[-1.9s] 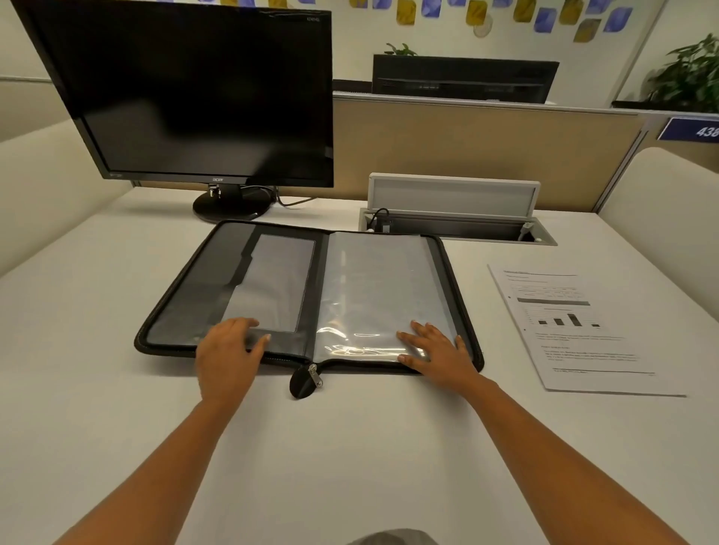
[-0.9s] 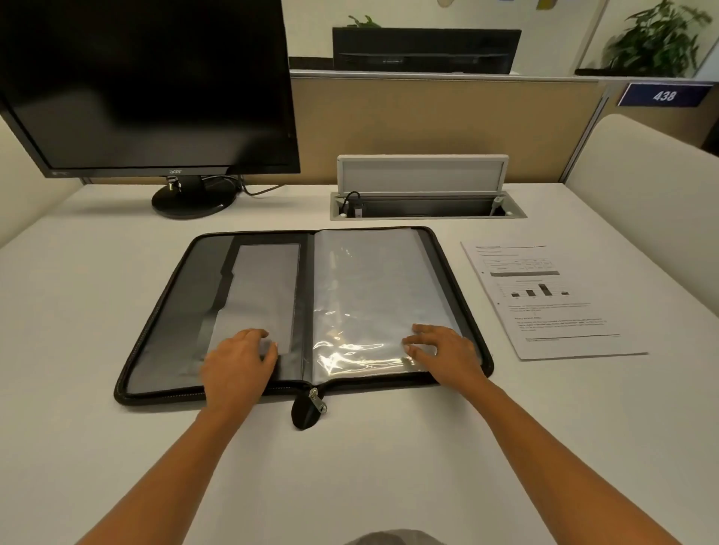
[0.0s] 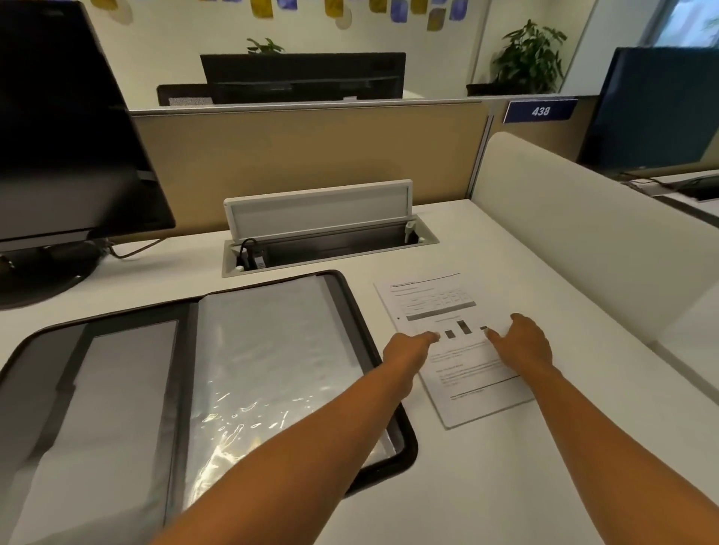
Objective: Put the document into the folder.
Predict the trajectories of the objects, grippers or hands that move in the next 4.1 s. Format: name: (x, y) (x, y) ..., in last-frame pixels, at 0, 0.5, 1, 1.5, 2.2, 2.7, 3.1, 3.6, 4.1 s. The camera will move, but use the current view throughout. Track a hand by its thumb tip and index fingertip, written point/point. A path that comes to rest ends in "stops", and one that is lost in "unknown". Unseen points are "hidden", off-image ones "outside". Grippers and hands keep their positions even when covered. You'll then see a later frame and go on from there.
printed paper document: (456, 340) (456, 340) (432, 308) (281, 272) (235, 293) (239, 291) (276, 278) (301, 242) (286, 223)
left hand: (438, 332)/(420, 336) (424, 332)/(420, 337) (401, 333)/(398, 334) (246, 301)/(245, 289) (189, 323)/(188, 315) (199, 340)/(200, 328) (231, 398)/(227, 364) (224, 474)/(221, 448) (250, 360)/(253, 332)
right hand: (485, 329)/(515, 319) (509, 331)/(525, 334) (496, 290)/(493, 287) (368, 284)/(362, 283) (296, 308)/(300, 294) (301, 310)/(300, 300) (333, 289)/(333, 285) (346, 270)/(347, 267) (324, 254)/(324, 254)

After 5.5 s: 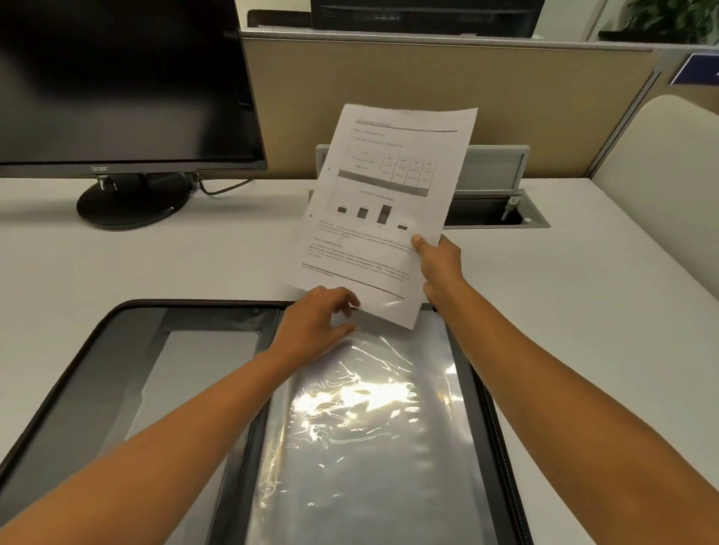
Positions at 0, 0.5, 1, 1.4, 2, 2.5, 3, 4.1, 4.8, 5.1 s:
printed paper document: (380, 211) (386, 240) (379, 247) (377, 249) (384, 238) (386, 238) (381, 230) (366, 284) (363, 299) (365, 306)
left hand: (357, 323)/(357, 303) (309, 312)/(310, 300) (304, 305)/(309, 298) (293, 298)/(298, 295) (328, 306)/(321, 302) (337, 319)/(331, 309) (320, 317)/(312, 311) (303, 287)/(306, 276) (308, 265)/(307, 263) (303, 275)/(306, 272)
right hand: (414, 234)/(414, 232) (418, 259)/(421, 256) (412, 267)/(415, 264) (417, 262)/(420, 258) (422, 256)/(423, 251) (421, 258)/(422, 253) (416, 247)/(417, 243) (401, 289)/(395, 277) (393, 268)/(391, 267) (398, 263)/(396, 264)

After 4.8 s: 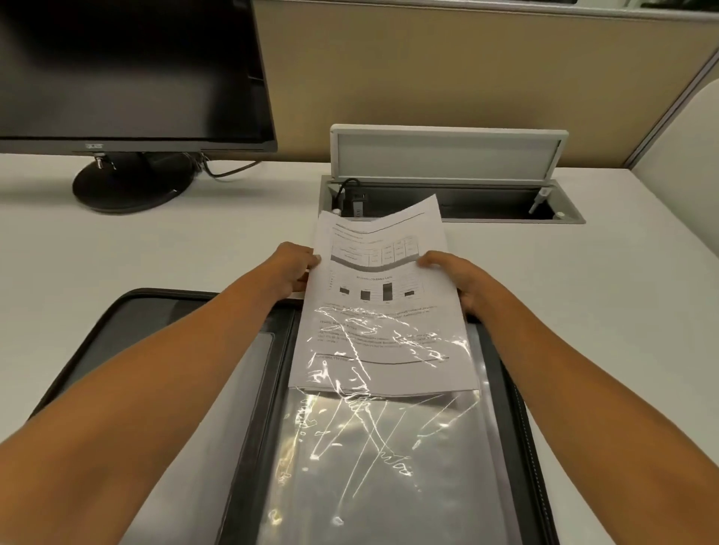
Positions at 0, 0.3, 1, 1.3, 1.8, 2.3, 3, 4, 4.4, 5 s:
printed paper document: (380, 298) (381, 306) (385, 349) (385, 381) (389, 391) (391, 388) (389, 390) (397, 416) (402, 435) (389, 393)
left hand: (320, 259)/(319, 256) (314, 269)/(318, 267) (317, 289)/(308, 291) (333, 302)/(321, 272) (388, 412)/(342, 325) (391, 385)/(347, 318) (397, 372)/(353, 308) (399, 343)/(354, 289) (400, 341)/(355, 287) (386, 304)/(347, 259)
right hand: (414, 266)/(411, 264) (419, 260)/(416, 260) (446, 263)/(445, 255) (449, 287)/(442, 278) (394, 284)/(405, 269) (403, 275)/(400, 266) (382, 270)/(378, 269) (378, 272)/(380, 281) (372, 279)/(378, 304) (390, 285)/(391, 267)

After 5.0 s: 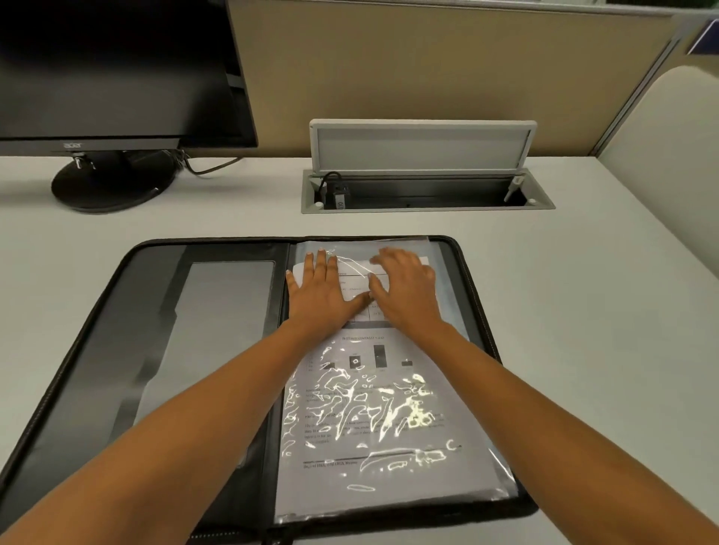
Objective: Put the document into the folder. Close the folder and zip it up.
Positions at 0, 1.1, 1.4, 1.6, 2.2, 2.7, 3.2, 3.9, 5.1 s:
blue and black zip folder: (276, 360) (276, 360) (276, 360) (276, 360) (272, 384) (264, 381) (277, 426) (422, 375) (408, 390)
left hand: (369, 290)/(330, 249) (345, 414)/(311, 333) (315, 418)/(276, 347) (252, 407)/(213, 363) (94, 445)/(40, 445) (27, 387)/outside outside (313, 496)/(307, 435) (282, 523)/(286, 516)
right hand: (371, 271)/(372, 255) (419, 382)/(424, 344) (444, 398)/(452, 358) (476, 410)/(495, 375) (484, 443)/(512, 406) (478, 434)/(499, 397) (435, 413)/(444, 363) (536, 398)/(524, 377) (285, 536)/(306, 522)

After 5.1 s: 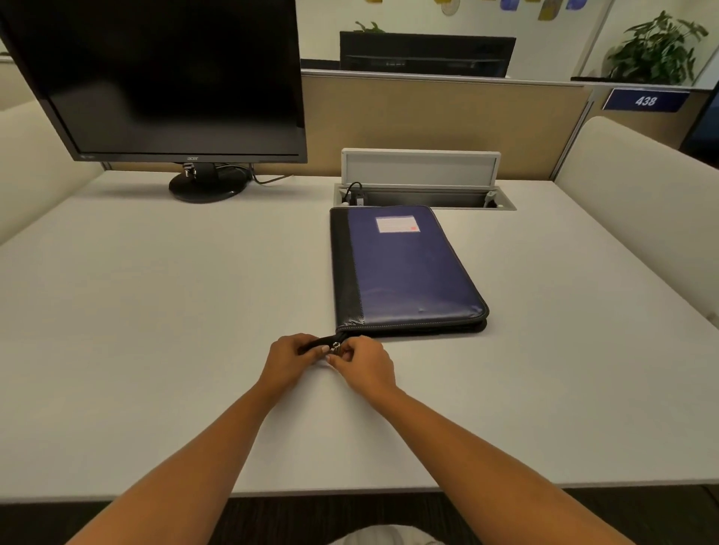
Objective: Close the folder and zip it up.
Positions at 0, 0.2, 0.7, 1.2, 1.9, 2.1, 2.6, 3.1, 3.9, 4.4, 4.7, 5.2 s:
blue and black zip folder: (400, 267) (401, 267) (401, 269) (396, 269) (395, 269) (396, 268) (395, 268) (396, 269) (395, 269) (389, 270) (389, 269) (364, 263)
left hand: (325, 346)/(327, 348) (324, 348)/(323, 348) (317, 343)/(318, 345) (301, 336)/(304, 336) (342, 339)/(330, 302) (348, 331)/(338, 297) (340, 331)/(338, 301) (344, 330)/(336, 303) (343, 330)/(338, 302) (327, 332)/(322, 304) (351, 328)/(341, 300) (387, 331)/(399, 304)
right hand: (327, 352)/(338, 353) (340, 344)/(343, 352) (358, 341)/(360, 360) (389, 338)/(392, 354) (389, 336)/(390, 352) (388, 337)/(388, 347) (357, 342)/(362, 346) (395, 337)/(397, 355) (471, 337)/(472, 354) (465, 337)/(470, 346) (457, 339)/(461, 346) (403, 342)/(403, 344)

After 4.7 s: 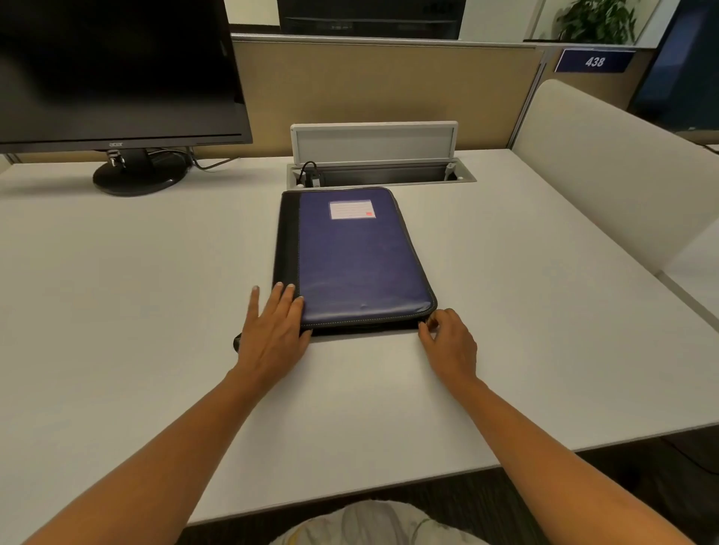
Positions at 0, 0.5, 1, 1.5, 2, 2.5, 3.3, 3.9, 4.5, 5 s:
blue and black zip folder: (348, 255) (320, 251) (313, 255) (292, 258) (280, 256) (280, 256) (278, 255) (260, 217) (259, 217) (252, 226)
left hand: (311, 323)/(299, 294) (351, 321)/(362, 291) (326, 328)/(347, 299) (267, 358)/(285, 330) (259, 358)/(254, 328) (261, 322)/(246, 332) (274, 311)/(251, 337) (210, 248)/(219, 245) (165, 240)/(181, 252) (174, 254)/(181, 238)
right hand: (423, 322)/(428, 328) (368, 332)/(368, 333) (375, 325)/(375, 328) (333, 327)/(332, 330) (289, 342)/(293, 345) (291, 333)/(296, 337) (288, 323)/(291, 328) (247, 243)/(248, 245) (283, 201)/(284, 205) (272, 219)/(269, 226)

